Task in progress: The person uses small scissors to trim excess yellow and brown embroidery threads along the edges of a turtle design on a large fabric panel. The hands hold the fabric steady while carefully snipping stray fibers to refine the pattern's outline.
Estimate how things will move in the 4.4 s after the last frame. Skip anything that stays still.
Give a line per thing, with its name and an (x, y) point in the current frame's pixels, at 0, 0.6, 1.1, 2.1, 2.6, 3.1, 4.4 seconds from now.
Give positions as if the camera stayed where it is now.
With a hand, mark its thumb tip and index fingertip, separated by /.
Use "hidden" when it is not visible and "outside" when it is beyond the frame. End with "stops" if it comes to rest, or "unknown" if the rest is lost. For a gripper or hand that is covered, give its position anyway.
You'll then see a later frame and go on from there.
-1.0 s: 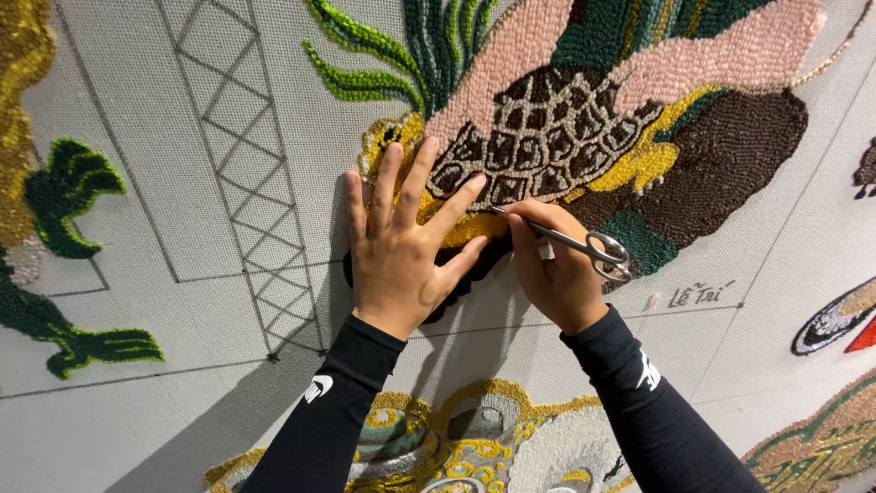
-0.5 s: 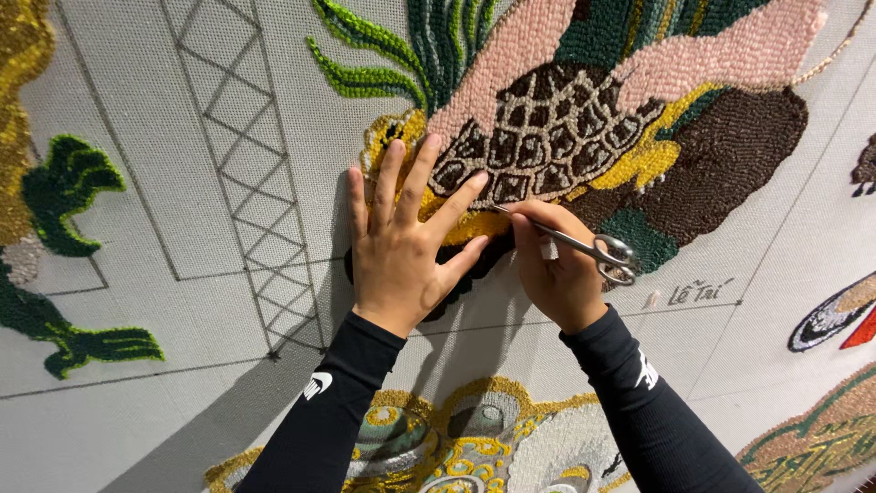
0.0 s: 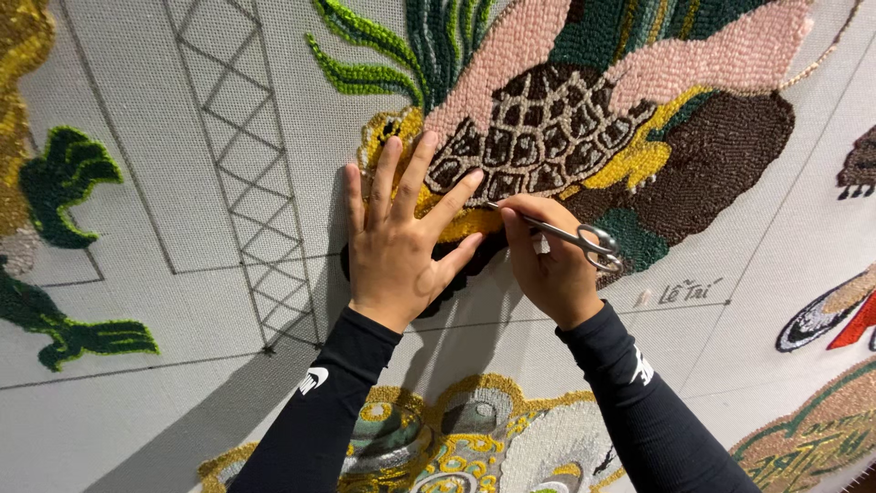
small silver scissors: (567, 237) (576, 239) (572, 232) (561, 239) (562, 242) (549, 240) (557, 242)
left hand: (481, 237)/(477, 179) (480, 237)/(476, 177) (479, 236)/(477, 178) (470, 240)/(474, 173) (471, 241)/(472, 174) (471, 236)/(474, 173) (468, 204)/(460, 158)

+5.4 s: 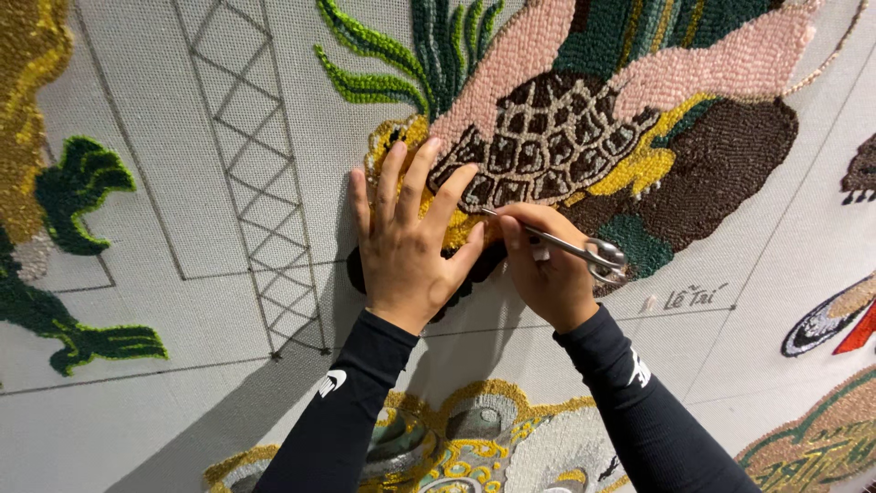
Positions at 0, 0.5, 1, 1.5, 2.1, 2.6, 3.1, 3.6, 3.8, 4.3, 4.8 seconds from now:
right hand: (504, 223)/(502, 209) (495, 223)/(496, 212) (513, 219)/(510, 208) (494, 210)/(492, 199) (497, 210)/(495, 200) (501, 214)/(496, 202) (503, 215)/(500, 202) (505, 214)/(501, 201) (497, 215)/(495, 202) (497, 214)/(494, 202) (490, 214)/(486, 201)

